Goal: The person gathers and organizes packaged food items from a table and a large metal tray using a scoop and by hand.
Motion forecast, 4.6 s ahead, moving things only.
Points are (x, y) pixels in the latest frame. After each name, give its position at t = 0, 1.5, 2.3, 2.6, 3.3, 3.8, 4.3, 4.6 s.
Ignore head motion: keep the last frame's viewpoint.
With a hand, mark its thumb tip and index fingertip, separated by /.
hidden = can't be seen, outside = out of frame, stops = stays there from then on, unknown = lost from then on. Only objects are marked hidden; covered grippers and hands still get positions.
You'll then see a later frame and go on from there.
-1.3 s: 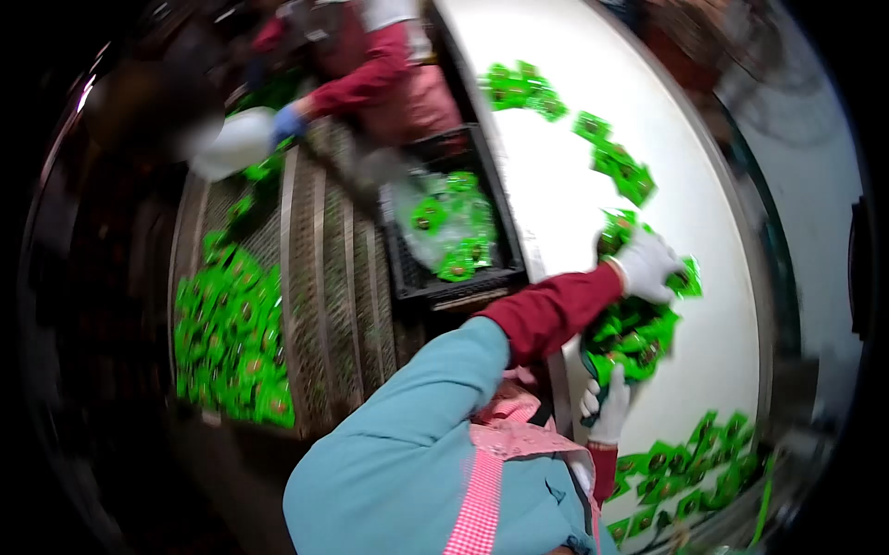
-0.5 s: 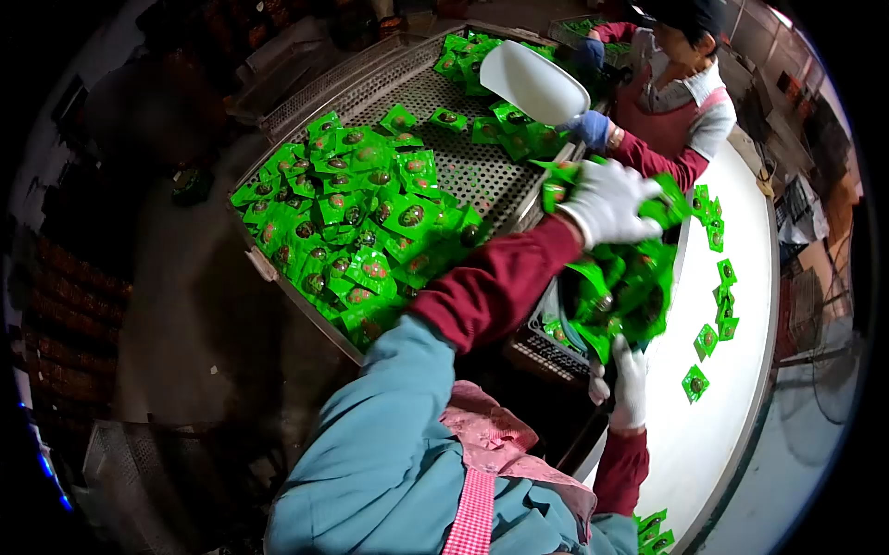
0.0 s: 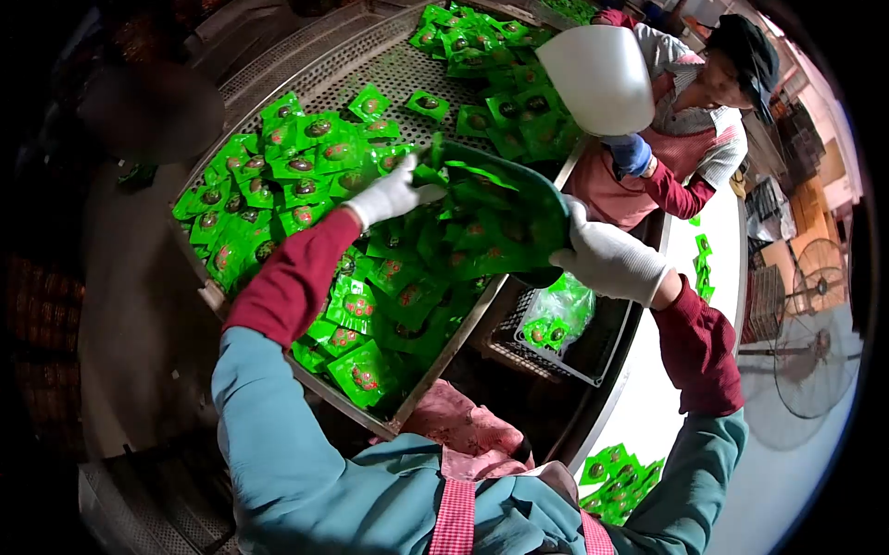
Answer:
dark green plastic scoop: (503, 215) (638, 436) (572, 543) (612, 492) outside (628, 530) (662, 519) (678, 478)
bunch of green food packets: hidden (662, 489) (662, 489) (657, 461) (639, 437) (643, 432) (641, 436) (637, 419)
left hand: (441, 199)/(425, 153) (548, 251)/(555, 227) (539, 238)/(541, 225) (539, 242)/(543, 228) (552, 251)/(552, 240) (533, 244)/(534, 232) (545, 243)/(540, 231) (549, 240)/(543, 227)
right hand: (562, 261)/(557, 222) (591, 465)/(579, 473) (536, 535)/(533, 544) (577, 491)/(567, 493) outside (597, 529)/(598, 533) (638, 525)/(629, 532) (654, 488)/(649, 491)

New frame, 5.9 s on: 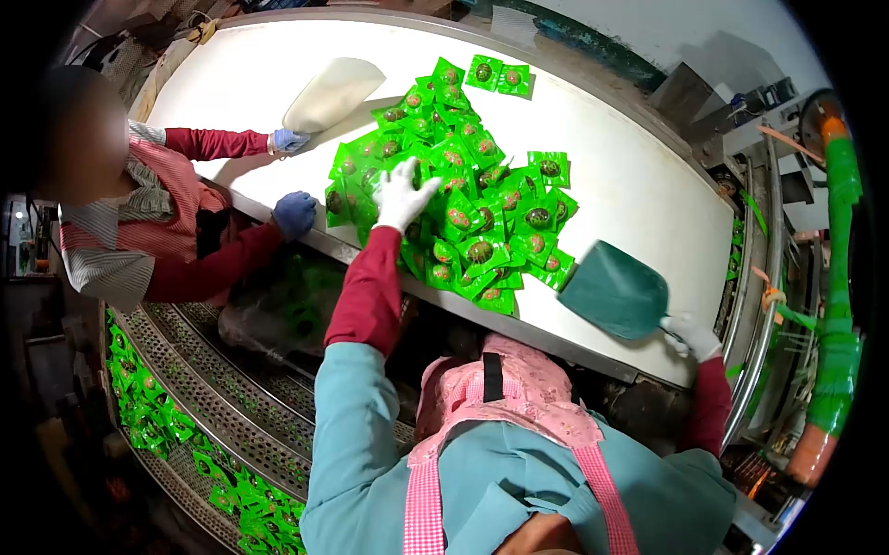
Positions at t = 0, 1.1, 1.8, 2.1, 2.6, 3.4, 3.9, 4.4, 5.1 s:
dark green plastic scoop: (615, 291) (503, 203) (339, 318) (208, 478) (217, 539) (212, 531) (324, 347) (610, 194) (536, 127)
bunch of green food packets: (472, 208) (473, 181) (347, 204) (212, 313) (221, 489) hidden hidden hidden hidden
bunch of green food packets: hidden hidden hidden hidden hidden (454, 251) (454, 251) (454, 251) (456, 232)
left hand: (437, 183)/(410, 157) (476, 160)/(455, 140) (292, 269)/(260, 249) (170, 438)/(155, 431) (220, 541)/(218, 546) (258, 537)/(243, 536) (209, 492)/(194, 479) (394, 324)/(385, 299) (420, 241)/(406, 222)
right hand: (662, 319)/(664, 329) (519, 222)/(526, 235) (399, 341)/(410, 345) (241, 487)/(257, 484) (225, 531)/(228, 522) (259, 523)/(244, 515) (398, 388)/(398, 363) (599, 257)/(609, 253) (558, 186)/(567, 175)

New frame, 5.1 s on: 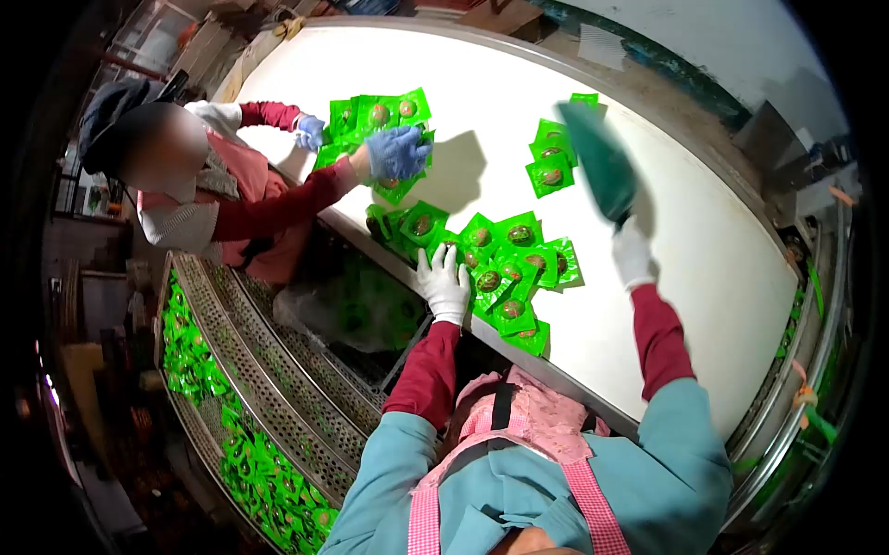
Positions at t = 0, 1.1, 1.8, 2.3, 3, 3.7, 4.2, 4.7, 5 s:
dark green plastic scoop: (600, 162) (640, 272) (483, 280) (434, 302) (219, 455) (200, 419) (271, 363) (470, 306) (614, 289)
bunch of green food packets: (500, 264) (487, 262) (484, 234) (437, 273) (219, 441) hidden hidden hidden hidden
left hand: (462, 268)/(451, 247) (411, 205)/(392, 196) (453, 229)/(444, 217) (402, 242)/(397, 229) (209, 417)/(209, 410) (257, 424)/(242, 417) (269, 413)/(260, 400) (268, 408)/(248, 395) (268, 411)/(252, 397)
right hand: (615, 229)/(627, 218) (684, 318)/(681, 317) (499, 298)/(505, 310) (470, 329)/(482, 339) (226, 454)/(234, 451) (237, 427)/(225, 416) (343, 421)/(335, 402) (488, 376)/(491, 358) (581, 355)/(584, 360)

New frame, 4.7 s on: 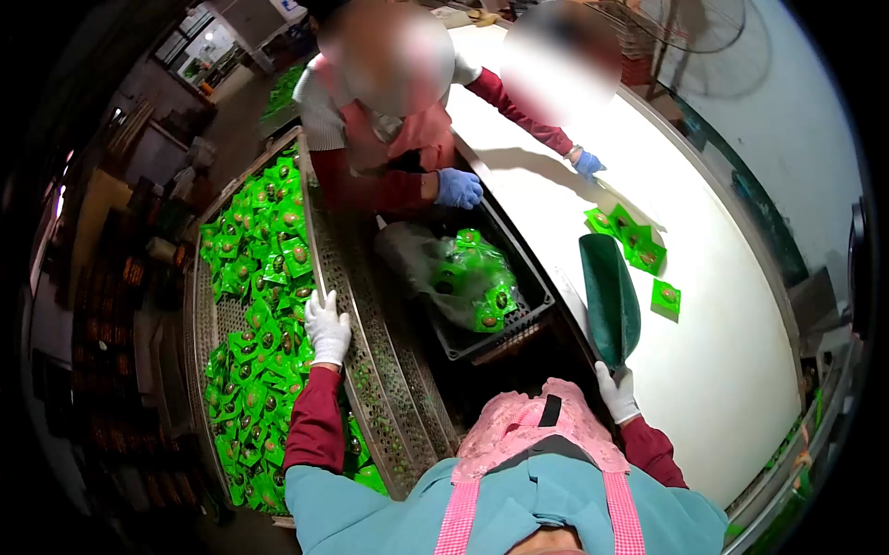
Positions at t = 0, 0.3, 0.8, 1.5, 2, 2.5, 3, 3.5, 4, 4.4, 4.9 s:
dark green plastic scoop: (610, 301) (695, 340) (702, 370) (703, 366) (697, 362) (692, 361) (692, 359) (691, 358) (690, 356) (685, 351) (662, 351)
right hand: (599, 365)/(603, 353) (656, 384)/(651, 393) (660, 404)/(652, 420) (662, 401)/(657, 411) (655, 404)/(655, 411) (659, 400)/(657, 410) (660, 399)/(655, 414) (659, 399)/(656, 415) (658, 398)/(657, 412) (657, 396)/(656, 407) (642, 396)/(642, 404)

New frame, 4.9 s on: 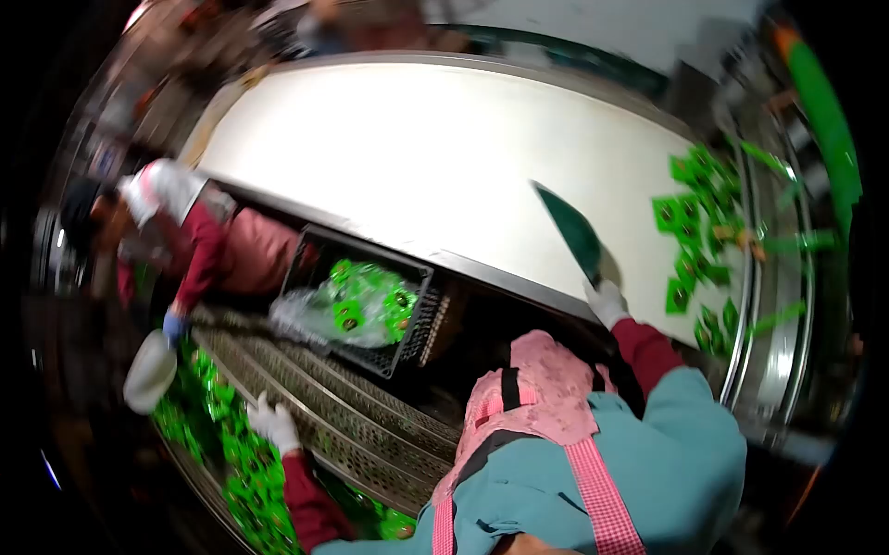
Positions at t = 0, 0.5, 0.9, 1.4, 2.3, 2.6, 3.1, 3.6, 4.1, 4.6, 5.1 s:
dark green plastic scoop: (572, 232) (619, 223) (703, 250) (728, 276) (449, 164) (642, 141) (637, 161) (664, 123) (502, 95) (473, 194) (607, 175)
bunch of green food packets: (699, 222) (699, 222) (699, 222) (699, 222) (699, 222) (699, 222) (561, 105) (540, 124) (473, 140) (431, 195) (454, 203)
left hand: (278, 406)/(263, 393) (273, 409)/(263, 396) (275, 408)/(263, 399) (272, 409)/(262, 400) (270, 411)/(262, 402) (271, 398)/(265, 391) (274, 406)/(266, 400) (270, 412)/(261, 405) (271, 407)/(263, 403) (272, 376)/(252, 367) (398, 211)/(381, 198)
right hand: (585, 283)/(593, 288) (616, 274)/(621, 274) (683, 299)/(702, 299) (713, 320)/(718, 320) (473, 225)/(484, 213) (634, 208)/(639, 204) (652, 217)/(662, 202) (667, 162)/(670, 173) (534, 132)/(543, 139) (545, 213)/(536, 199) (609, 245)/(616, 234)

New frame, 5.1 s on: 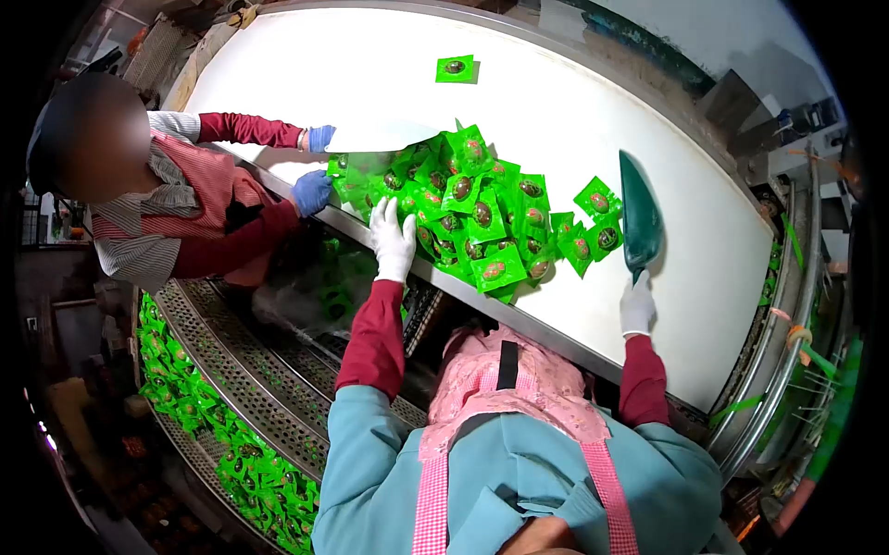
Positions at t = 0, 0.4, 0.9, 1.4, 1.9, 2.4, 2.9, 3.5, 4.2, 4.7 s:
dark green plastic scoop: (639, 214) (533, 226) (619, 298) (510, 239) (509, 250) (526, 241) (494, 234) (500, 247) (381, 468) (247, 525)
bunch of green food packets: (472, 211) (458, 203) (479, 212) (485, 181) (486, 197) (486, 205) (478, 208) (487, 210) (330, 366) (232, 481)
left hand: (412, 219)/(392, 201) (427, 211)/(406, 189) (451, 178)/(429, 154) (491, 166)/(474, 145) (440, 179)/(425, 160) (445, 189)/(427, 167) (445, 181)/(435, 164) (448, 186)/(438, 167) (251, 378)/(221, 364) (207, 498)/(195, 497)
right hand: (624, 287)/(632, 276) (560, 298)/(575, 284) (671, 324)/(671, 334) (551, 265)/(556, 277) (539, 286)/(539, 293) (569, 265)/(570, 269) (515, 261)/(518, 268) (531, 294)/(532, 295) (467, 485)/(483, 477) (269, 521)/(276, 516)

